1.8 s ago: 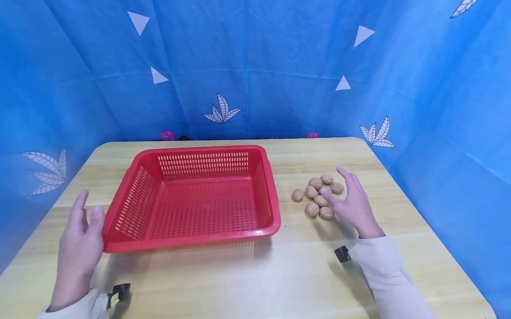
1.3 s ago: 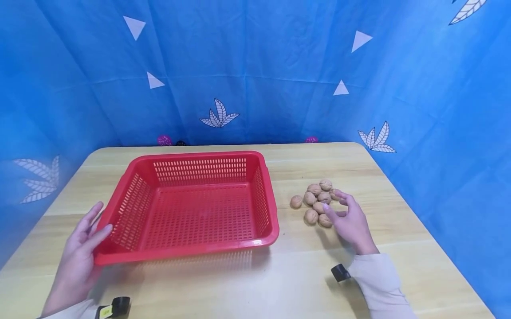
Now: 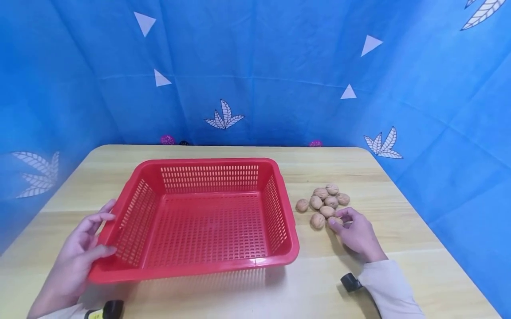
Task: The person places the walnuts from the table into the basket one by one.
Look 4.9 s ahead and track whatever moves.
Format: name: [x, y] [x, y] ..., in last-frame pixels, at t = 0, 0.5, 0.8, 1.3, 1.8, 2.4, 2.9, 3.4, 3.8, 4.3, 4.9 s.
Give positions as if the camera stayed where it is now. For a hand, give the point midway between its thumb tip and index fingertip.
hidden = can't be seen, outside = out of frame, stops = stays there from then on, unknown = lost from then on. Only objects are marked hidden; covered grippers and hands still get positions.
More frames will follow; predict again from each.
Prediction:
brown walnut: [335, 222] [337, 221] [338, 218] [334, 215] [329, 206] [323, 199] [311, 187] [295, 180] [286, 174] [270, 167] [248, 164]
left hand: [111, 227] [109, 222] [108, 221] [107, 217] [108, 215] stops
right hand: [330, 220] [332, 217] [332, 212] [330, 210] [324, 202] [320, 192] [308, 182] [292, 174] [281, 168] [265, 160] [244, 156]

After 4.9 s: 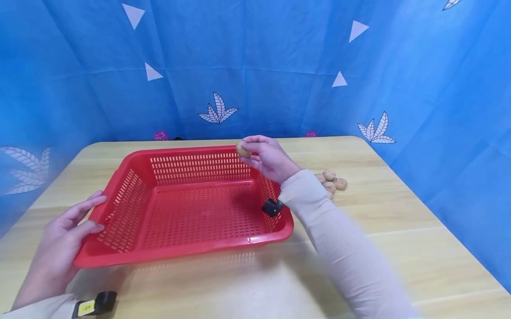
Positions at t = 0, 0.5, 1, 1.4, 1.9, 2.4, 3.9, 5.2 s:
brown walnut: [244, 150] [232, 164] [234, 189] [235, 197] [235, 202] [254, 200] stops
right hand: [238, 142] [222, 162] [225, 191] [225, 201] [223, 204] [218, 180] [308, 148] [334, 179]

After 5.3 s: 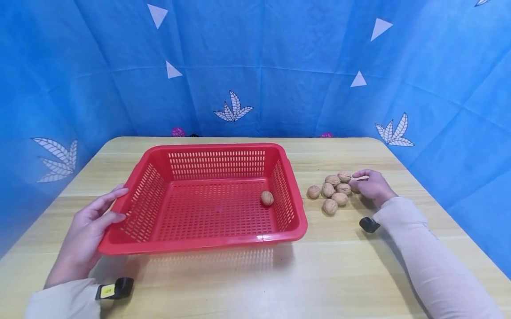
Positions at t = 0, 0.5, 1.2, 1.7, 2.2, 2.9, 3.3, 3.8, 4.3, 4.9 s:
brown walnut: [354, 185] [353, 176] [339, 159] [327, 148] [313, 143] [288, 139] [276, 139] [257, 142] [243, 153] [237, 173]
right hand: [349, 181] [349, 172] [336, 153] [323, 142] [309, 136] [285, 133] [272, 131] [252, 134] [236, 148] [230, 176]

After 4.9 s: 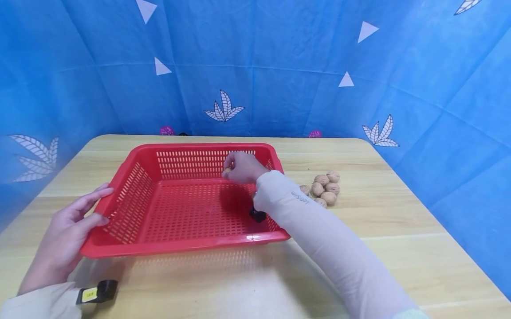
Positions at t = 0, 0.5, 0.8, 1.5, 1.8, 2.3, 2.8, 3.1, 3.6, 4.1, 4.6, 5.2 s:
brown walnut: [228, 172] [228, 189] [228, 193] [233, 199] stops
right hand: [220, 175] [220, 191] [220, 195] [221, 199] [214, 185] [217, 153] [250, 138] [271, 138] [300, 146] [320, 159] [334, 170] [329, 173]

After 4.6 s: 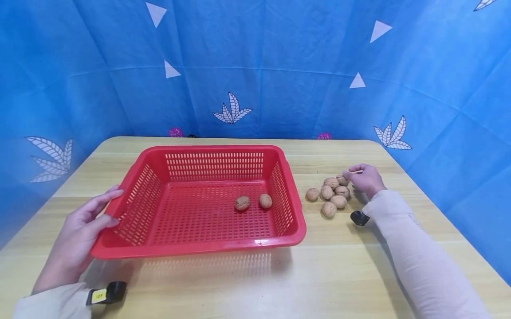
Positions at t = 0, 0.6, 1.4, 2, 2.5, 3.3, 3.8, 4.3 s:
brown walnut: [343, 180] [343, 179] [340, 165] [323, 156] [309, 149] [290, 137] [270, 135] [254, 135]
right hand: [344, 173] [339, 175] [337, 160] [320, 148] [306, 142] [286, 126] [266, 126] [250, 126]

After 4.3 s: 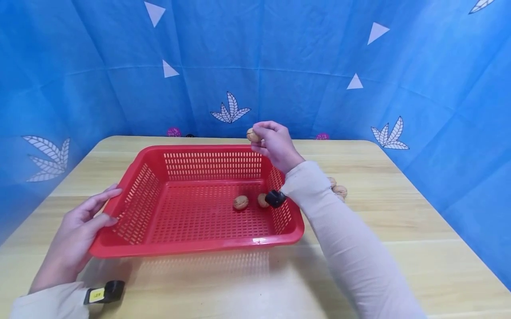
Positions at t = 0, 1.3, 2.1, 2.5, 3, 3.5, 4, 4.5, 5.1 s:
brown walnut: [253, 135] [245, 180] [242, 188] stops
right hand: [249, 126] [238, 179] [233, 192] [231, 185] [228, 159] [273, 136] [336, 155] [353, 187] [330, 199]

